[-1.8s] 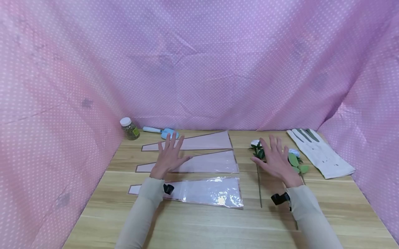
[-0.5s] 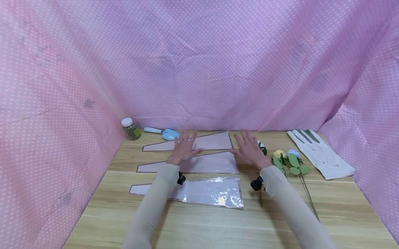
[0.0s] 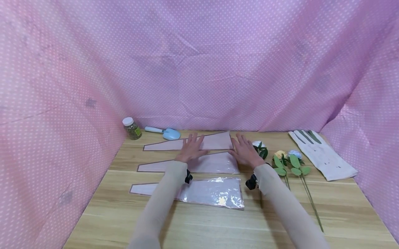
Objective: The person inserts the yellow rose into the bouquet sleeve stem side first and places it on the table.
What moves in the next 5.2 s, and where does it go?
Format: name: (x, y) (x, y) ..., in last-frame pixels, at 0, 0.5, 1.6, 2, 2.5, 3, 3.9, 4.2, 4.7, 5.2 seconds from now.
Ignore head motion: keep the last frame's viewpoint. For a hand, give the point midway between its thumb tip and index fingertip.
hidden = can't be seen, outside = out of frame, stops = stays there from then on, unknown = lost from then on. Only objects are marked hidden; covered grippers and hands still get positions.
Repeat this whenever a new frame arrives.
pink tapered bouquet sleeve: (206, 142) (206, 142) (206, 142) (206, 142) (180, 142) (180, 141) (179, 142) (173, 142) (178, 142) (184, 142)
right hand: (229, 145) (228, 147) (226, 148) (225, 146) (227, 145) (228, 140) (229, 130) (231, 129) (230, 127) (225, 128)

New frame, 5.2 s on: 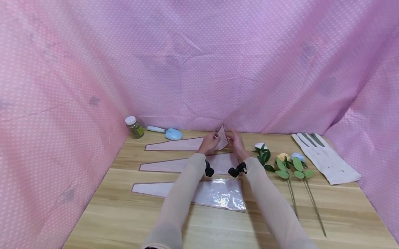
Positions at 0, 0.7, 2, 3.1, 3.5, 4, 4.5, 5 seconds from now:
left hand: (218, 138) (220, 137) (221, 146) (216, 142) stops
right hand: (228, 129) (224, 132) (221, 138) (224, 140) stops

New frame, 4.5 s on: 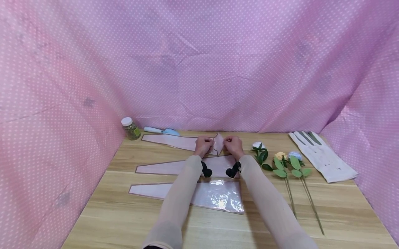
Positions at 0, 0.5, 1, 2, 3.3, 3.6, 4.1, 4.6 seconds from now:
white artificial rose: (260, 157) (260, 157) (260, 157) (260, 157) (261, 160) (260, 159) (262, 153) (265, 147)
right hand: (222, 142) (223, 141) (242, 143) (260, 172) (261, 180) (261, 176) (260, 165) (262, 158)

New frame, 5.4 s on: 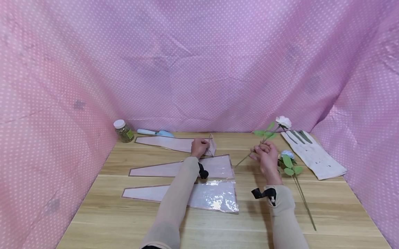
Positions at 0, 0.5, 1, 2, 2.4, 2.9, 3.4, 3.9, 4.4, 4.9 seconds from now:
white artificial rose: (265, 140) (264, 137) (258, 134) (242, 131) (242, 131) (244, 133) (241, 135) (240, 136) (239, 136) (236, 137)
left hand: (208, 145) (208, 145) (208, 145) (208, 145) (208, 144) (210, 142) (213, 141) (213, 141) (214, 140) (217, 139)
right hand: (258, 145) (258, 139) (252, 135) (237, 132) (237, 132) stops

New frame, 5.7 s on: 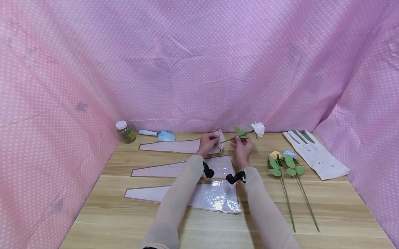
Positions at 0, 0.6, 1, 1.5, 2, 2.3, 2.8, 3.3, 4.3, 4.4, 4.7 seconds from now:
white artificial rose: (235, 138) (232, 138) (231, 139) (228, 139) stops

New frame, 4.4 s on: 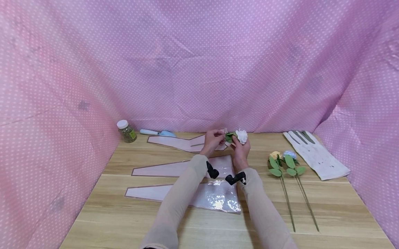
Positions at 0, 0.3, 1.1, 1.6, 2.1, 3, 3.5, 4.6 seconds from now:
left hand: (225, 136) (225, 136) (228, 135) (217, 130) (218, 141) stops

